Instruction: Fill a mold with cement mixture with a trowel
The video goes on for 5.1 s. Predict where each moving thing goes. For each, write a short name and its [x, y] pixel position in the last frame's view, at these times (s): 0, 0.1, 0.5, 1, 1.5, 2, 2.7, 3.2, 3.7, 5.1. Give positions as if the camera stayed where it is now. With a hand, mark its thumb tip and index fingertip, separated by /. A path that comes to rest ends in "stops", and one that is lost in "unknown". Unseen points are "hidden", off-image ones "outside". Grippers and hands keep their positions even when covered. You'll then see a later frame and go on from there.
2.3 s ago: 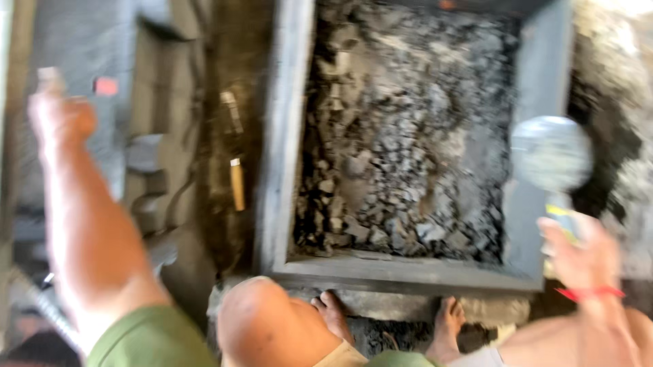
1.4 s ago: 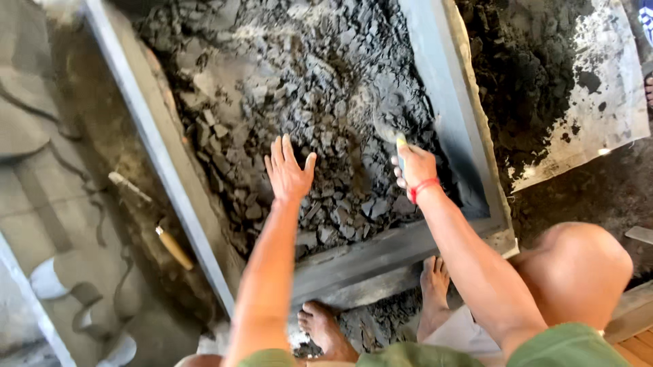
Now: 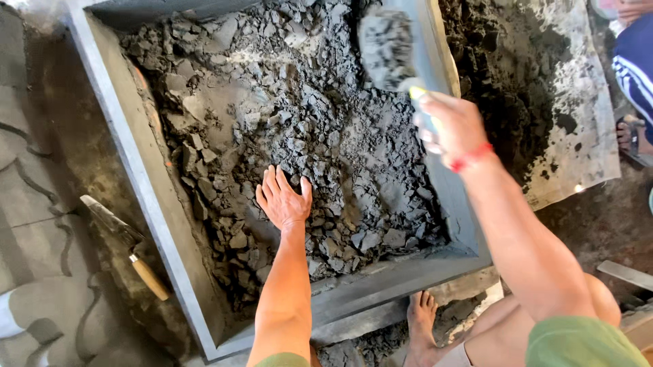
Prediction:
round-bladed trowel with grey and yellow handle: [398, 71] [429, 72] [532, 63] [384, 145] [369, 48] [365, 30] [351, 36] [370, 71] [358, 15] [341, 20]
right hand: [420, 103]/[408, 92] [455, 112]/[443, 106] [541, 101]/[515, 103] [392, 169]/[385, 173] [370, 70]/[362, 74] [363, 43]/[358, 51] [363, 64]/[358, 65] [376, 91]/[374, 90] [359, 25]/[360, 42] [331, 41]/[337, 37]

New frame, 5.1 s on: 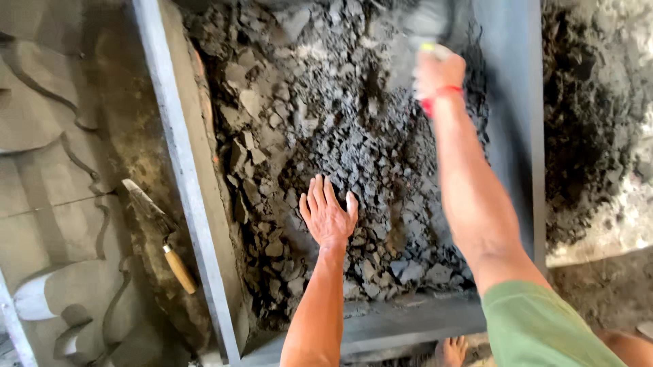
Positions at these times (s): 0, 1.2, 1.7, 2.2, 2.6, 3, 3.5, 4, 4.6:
round-bladed trowel with grey and yellow handle: [428, 33] [373, 67] [450, 45] [311, 65] [371, 59] [360, 26] [312, 29] [261, 36] [369, 41]
right hand: [412, 55]/[417, 50] [384, 100]/[387, 80] [432, 85]/[449, 62] [311, 91]/[319, 72] [393, 93]/[394, 69] [382, 27]/[381, 22] [329, 29]/[329, 19] [270, 39]/[269, 29] [395, 55]/[393, 41]

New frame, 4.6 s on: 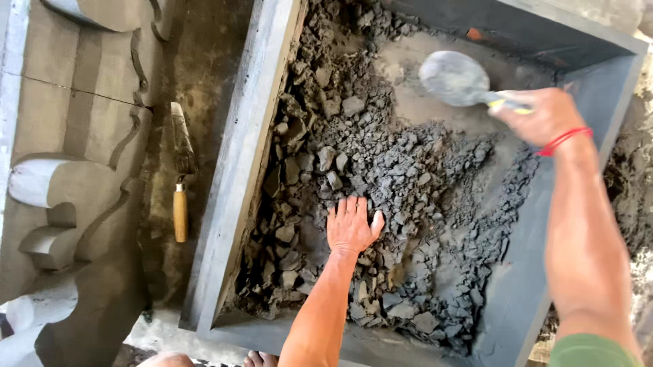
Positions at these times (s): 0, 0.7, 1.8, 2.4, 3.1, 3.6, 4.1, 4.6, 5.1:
round-bladed trowel with grey and yellow handle: [471, 88] [407, 46] [384, 70] [353, 145] [410, 47] [361, 34] [356, 37] [361, 35] [348, 110]
right hand: [491, 111]/[491, 97] [422, 53]/[419, 45] [382, 82]/[382, 66] [392, 175]/[382, 158] [427, 58]/[434, 48] [374, 42]/[380, 36] [371, 54]/[368, 43] [376, 65]/[373, 48] [369, 138]/[363, 125]

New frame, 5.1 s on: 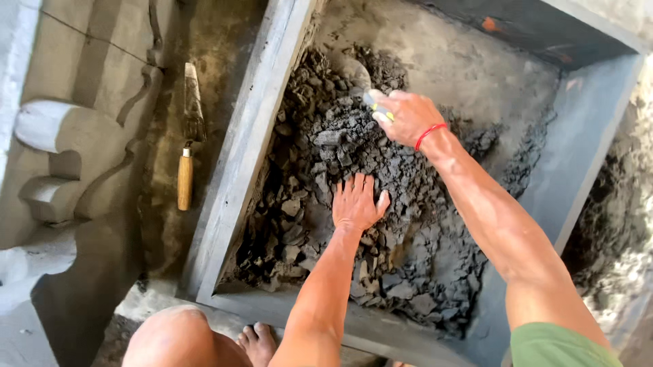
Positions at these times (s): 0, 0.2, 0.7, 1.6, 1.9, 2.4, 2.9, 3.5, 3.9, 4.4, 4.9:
round-bladed trowel with grey and yellow handle: [359, 86] [366, 102] [379, 186] [370, 150] [421, 76] [353, 110] [348, 52] [432, 129] [433, 157] [403, 198] [423, 205]
left hand: [386, 192]/[369, 179] [386, 194]/[369, 179] [361, 266]/[352, 250] [331, 321]/[331, 274] [333, 328]/[333, 279] [333, 321]/[349, 279] [336, 323]/[339, 279] [344, 309]/[340, 262] [337, 295]/[330, 253] [338, 269]/[328, 230] [340, 251]/[330, 214]
right hand: [378, 115]/[373, 103] [381, 136]/[376, 120] [405, 217]/[406, 205] [394, 165]/[403, 164] [439, 117]/[440, 129] [383, 131]/[388, 130] [375, 81]/[374, 89] [452, 183]/[468, 170] [449, 191]/[453, 180] [419, 228]/[421, 217] [455, 246]/[455, 234]

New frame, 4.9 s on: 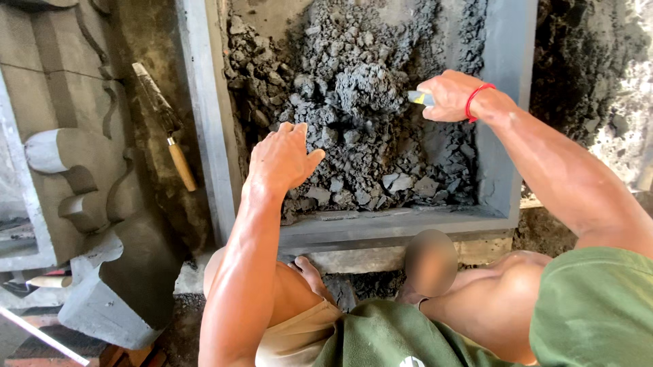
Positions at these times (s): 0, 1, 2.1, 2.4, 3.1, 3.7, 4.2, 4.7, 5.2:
round-bladed trowel with grey and yellow handle: [388, 94] [638, 73] [430, 48] [389, 133] [377, 173] [423, 130] [613, 83] outside [411, 19]
left hand: [318, 152]/[301, 129] [331, 142]/[309, 115] [303, 135]/[279, 109] [296, 142]/[276, 117] [308, 141]/[280, 111] [310, 138]/[291, 115] [317, 131]/[293, 114] [314, 143]/[290, 114] [303, 139]/[281, 121]
right hand: [428, 116]/[427, 108] outside [442, 86]/[455, 79] [408, 154]/[410, 141] [404, 180]/[404, 173] [463, 154]/[463, 142] [644, 131]/[642, 112] [649, 122]/outside [429, 57]/[442, 48]

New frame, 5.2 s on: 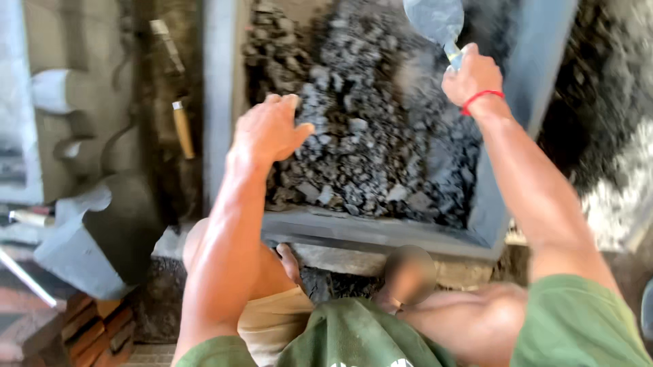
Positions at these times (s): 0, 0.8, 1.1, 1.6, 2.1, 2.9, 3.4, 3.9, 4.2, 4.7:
round-bladed trowel with grey and yellow handle: [442, 29] [351, 119] [346, 145] [350, 148] [393, 129] [439, 131] [526, 129] outside outside [441, 75]
left hand: [311, 125]/[293, 102] [281, 131]/[265, 104] [294, 130]/[273, 102] [290, 125]/[270, 98] [300, 128]/[282, 101] [321, 130]/[303, 103] [330, 129]/[311, 109] [336, 130]/[316, 99] [324, 129]/[303, 101] [299, 111]/[279, 81]
right hand: [452, 71]/[466, 64] [372, 144]/[371, 130] [375, 155]/[365, 147] [383, 160]/[380, 155] [432, 149]/[435, 145] [475, 159]/[479, 159] [563, 171]/[567, 139] outside outside [455, 111]/[467, 105]

